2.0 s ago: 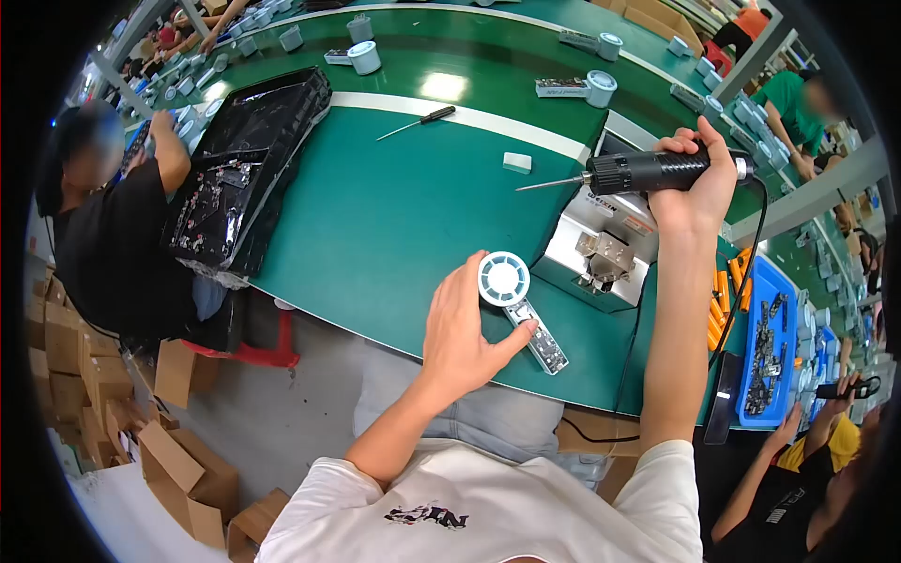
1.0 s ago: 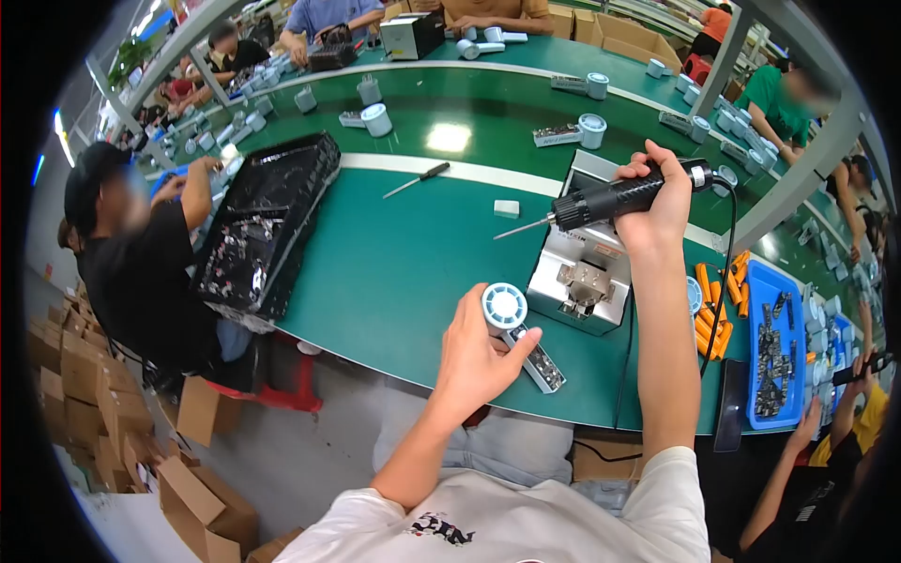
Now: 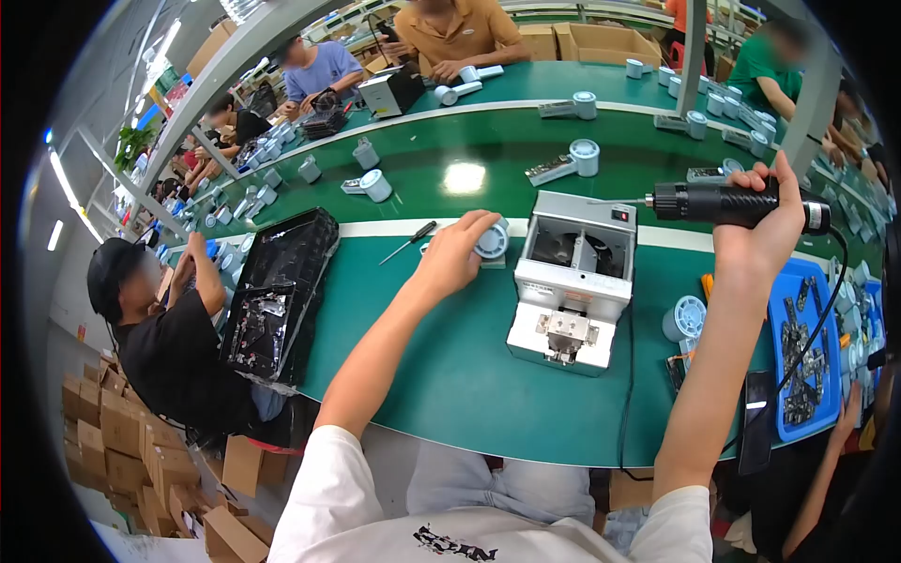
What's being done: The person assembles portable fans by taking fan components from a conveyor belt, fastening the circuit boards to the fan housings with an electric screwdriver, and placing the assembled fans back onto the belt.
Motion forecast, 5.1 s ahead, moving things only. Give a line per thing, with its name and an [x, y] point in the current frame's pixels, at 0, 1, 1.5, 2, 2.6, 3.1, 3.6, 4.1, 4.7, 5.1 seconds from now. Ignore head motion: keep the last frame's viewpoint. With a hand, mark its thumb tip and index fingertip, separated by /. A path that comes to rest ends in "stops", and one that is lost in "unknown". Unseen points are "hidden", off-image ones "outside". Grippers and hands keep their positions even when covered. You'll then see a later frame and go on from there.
black electric screwdriver: [721, 204] [711, 204] [754, 215] [754, 234] [589, 259] [531, 310] [502, 339] [473, 334] [449, 328] [445, 324]
light blue portable fan: [570, 162] [570, 162] [570, 162] [577, 156] [456, 359] [438, 370] [453, 363] stops
left hand: [472, 253]/[496, 217] [377, 520]/[407, 540] [549, 102]/[559, 106] [573, 167]/[558, 164] [467, 385]/[448, 389] [470, 443]/[448, 391] [476, 435]/[466, 393] [469, 435]/[461, 405] [474, 430]/[463, 401] [481, 432]/[468, 396]
right hand: [780, 155]/[775, 169] [761, 149]/[763, 168] [808, 173]/[805, 182] [833, 183]/[827, 197] [517, 230]/[546, 250] [478, 281]/[514, 277] [490, 286]/[512, 281] [466, 286]/[478, 283] [420, 295]/[445, 287] [413, 301]/[434, 293]

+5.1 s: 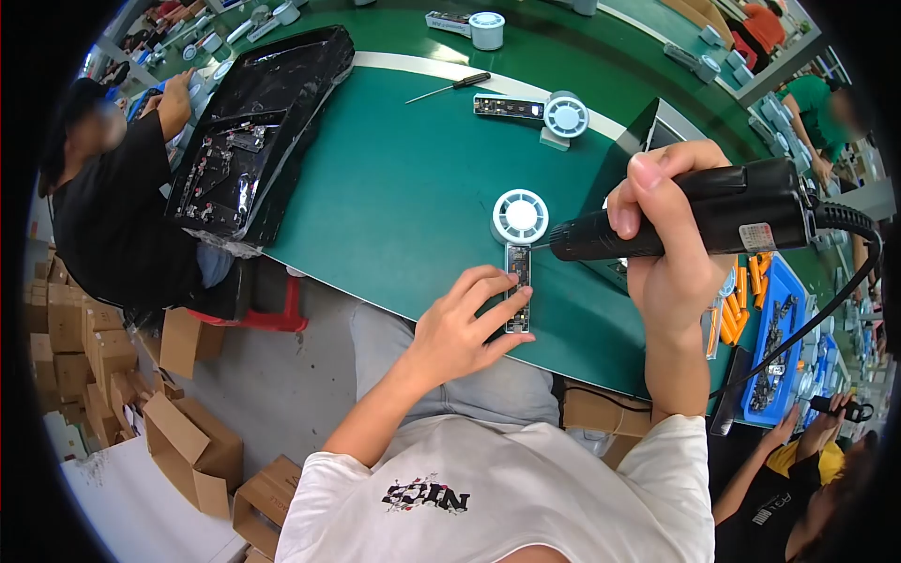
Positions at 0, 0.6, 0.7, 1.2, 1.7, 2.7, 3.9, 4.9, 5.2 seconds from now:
black electric screwdriver: [676, 218] [647, 182] [642, 197] [778, 250] [733, 275] [639, 325] [682, 290] [656, 293] [773, 268]
light blue portable fan: [518, 246] [518, 246] [518, 246] [520, 235] [520, 235] [514, 228] [507, 211] stops
left hand: [527, 336]/[530, 292] [527, 338]/[525, 295] [525, 338]/[525, 296] [555, 316]/[549, 280] [548, 313]/[545, 280] [540, 309]/[541, 278] [531, 295]/[543, 260] [536, 296]/[541, 264] [548, 299]/[545, 265]
right hand: [636, 167]/[658, 169] [554, 159]/[594, 163] [540, 176]/[581, 173] [797, 185]/[789, 198] [748, 218]/[744, 228] [557, 312]/[604, 307] [668, 239]/[695, 236] [574, 259]/[613, 257] [816, 220]/[804, 196]

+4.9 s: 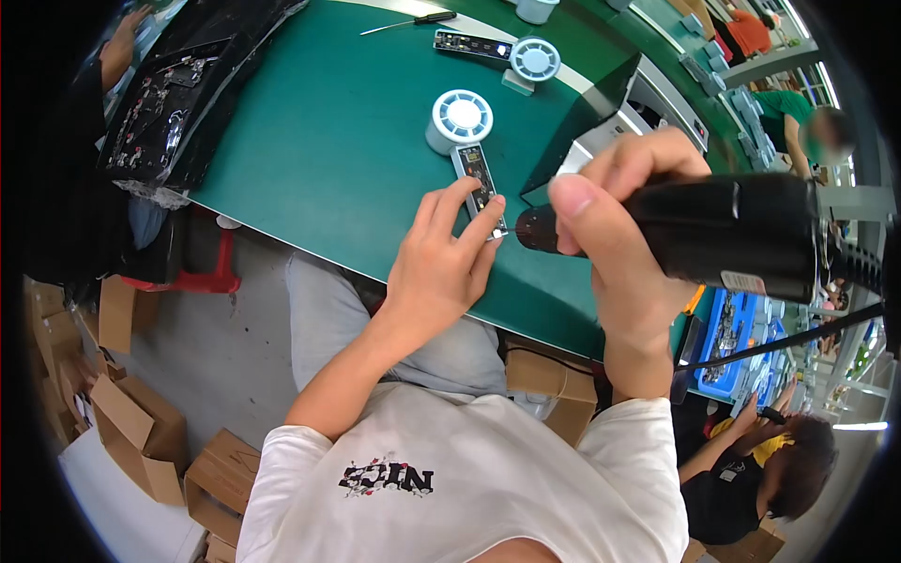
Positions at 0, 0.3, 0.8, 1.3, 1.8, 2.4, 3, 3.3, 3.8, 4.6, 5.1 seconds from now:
black electric screwdriver: [669, 229] [772, 228] [761, 224] [699, 201] [673, 192] [661, 185] [839, 313] [848, 328] [861, 324] [826, 226] [791, 201]
light blue portable fan: [466, 145] [468, 146] [466, 148] [507, 214] [507, 214] [505, 214] [535, 102] outside [612, 17] stops
light blue portable fan: [534, 8] [534, 8] [534, 8] [534, 8] [534, 8] [534, 8] [534, 8] [534, 8] [573, 29] [469, 210] [488, 227]
left hand: [491, 242]/[500, 205] [504, 248]/[504, 207] [515, 243]/[502, 204] [535, 305]/[528, 256] [532, 306]/[526, 256] [533, 307]/[526, 256] [473, 193]/[487, 107] outside [561, 8]/[584, 12] [494, 230]/[461, 216] [500, 337]/[501, 272]
right hand: [566, 180]/[616, 182] [821, 188]/[808, 164] [763, 160]/[769, 169] [666, 106]/[681, 114] [601, 111]/[640, 120] [522, 144]/[582, 142] [882, 350]/[874, 350] [872, 351]/[866, 351] [878, 343]/[875, 342] [812, 156]/[813, 168] [749, 137]/[761, 152]

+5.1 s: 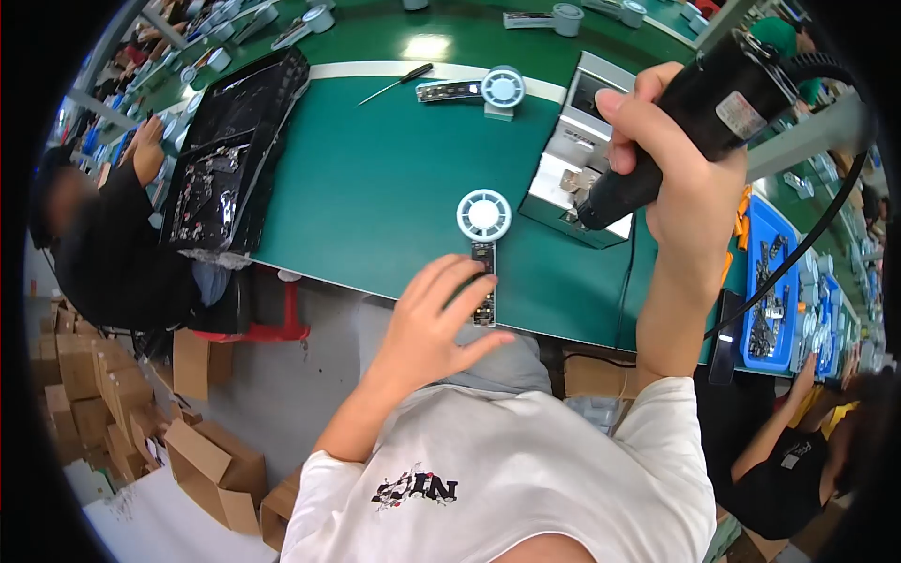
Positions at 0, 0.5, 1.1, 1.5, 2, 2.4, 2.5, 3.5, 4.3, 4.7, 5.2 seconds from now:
black electric screwdriver: [683, 134] [591, 188] [548, 182] [535, 180] [695, 151] [656, 147] [666, 159] [534, 202] [518, 213] [539, 213] [650, 143]
light blue portable fan: [483, 243] [486, 242] [489, 241] [490, 242] [478, 205] [479, 205] [478, 204] [463, 185] stops
left hand: [503, 332]/[487, 277] [500, 332]/[493, 286] [508, 332]/[498, 284] [505, 329]/[496, 285] [520, 276]/[509, 234] [517, 275]/[506, 236] [516, 275]/[506, 237] [498, 259]/[488, 220] [497, 256]/[484, 217] [497, 257]/[487, 218] [501, 257]/[492, 216]
right hand: [602, 99]/[632, 103] [513, 153]/[552, 147] [471, 168]/[510, 159] [453, 182]/[486, 171] [708, 96]/[688, 86] [639, 95]/[643, 106] [654, 97]/[661, 101] [481, 171]/[508, 155] [449, 214]/[477, 205] [508, 234]/[531, 202] [628, 103]/[638, 109]

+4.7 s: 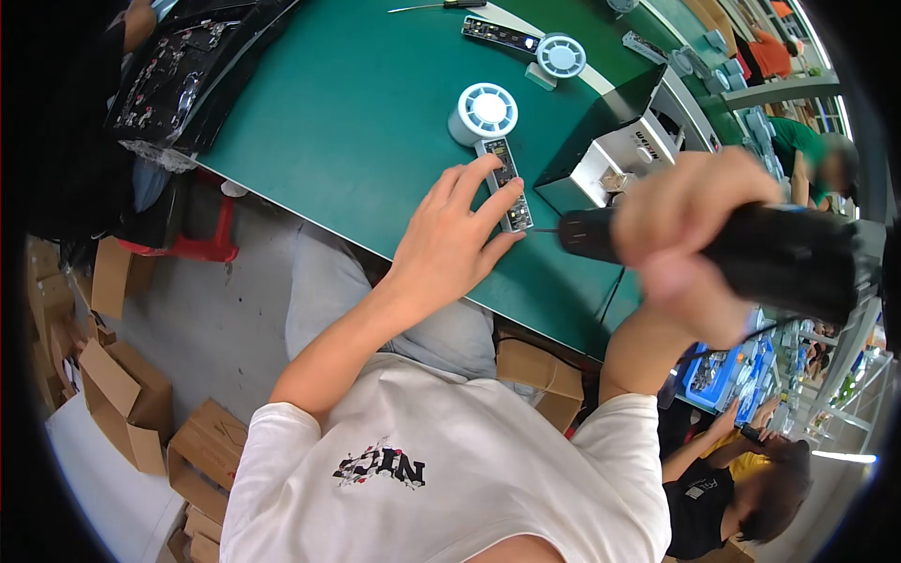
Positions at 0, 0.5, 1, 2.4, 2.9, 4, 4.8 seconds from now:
black electric screwdriver: [711, 251] [767, 212] [761, 235] [755, 226] [704, 198] [685, 191] [784, 242]
left hand: [511, 234]/[517, 188] [512, 234]/[521, 187] [511, 235]/[520, 187] [510, 234]/[521, 187] [509, 235]/[519, 187] [506, 233]/[519, 187] [511, 234]/[540, 189]
right hand: [663, 255]/[699, 231] [772, 171]/[766, 176] [790, 189]/[793, 191] [748, 177]/[764, 181] [667, 141]/[689, 143] [605, 199]/[645, 180] [808, 205]/[811, 198]

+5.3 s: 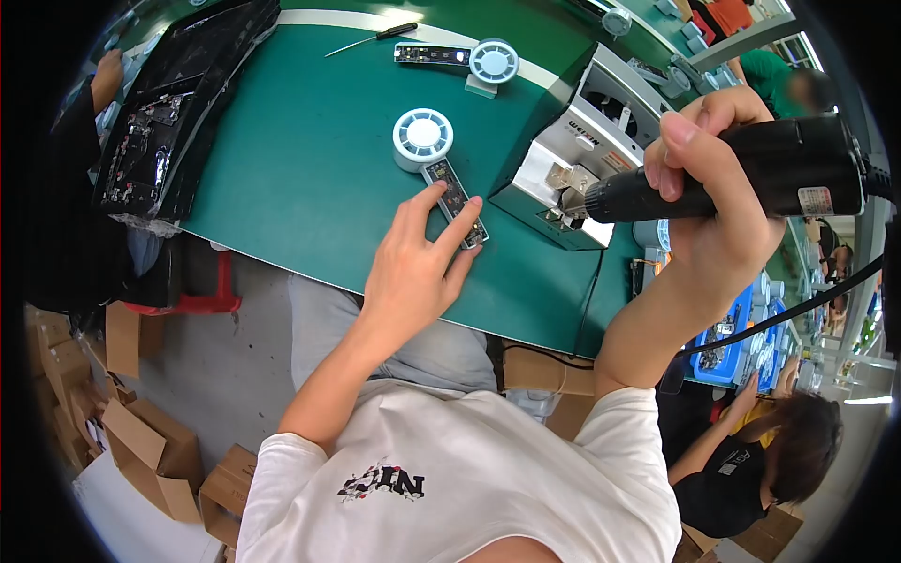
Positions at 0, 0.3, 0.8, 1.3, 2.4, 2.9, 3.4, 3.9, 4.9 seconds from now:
black electric screwdriver: [721, 176] [727, 193] [704, 166] [527, 79] [465, 75] [487, 54] [459, 58] [458, 54] [765, 185]
left hand: [467, 250]/[483, 203] [468, 250]/[482, 202] [470, 251]/[478, 208] [464, 250]/[472, 210] [462, 247]/[469, 209] [464, 248]/[470, 208] [463, 251]/[471, 211] [462, 252]/[469, 210] [457, 162]/[405, 107]
right hand: [678, 125]/[699, 126] [719, 133]/[730, 134] [668, 118]/[686, 123] [452, 11]/[459, 16] [408, 25]/[419, 30] [425, 23]/[425, 22] [369, 42]/[400, 26] [355, 76]/[385, 46] unknown

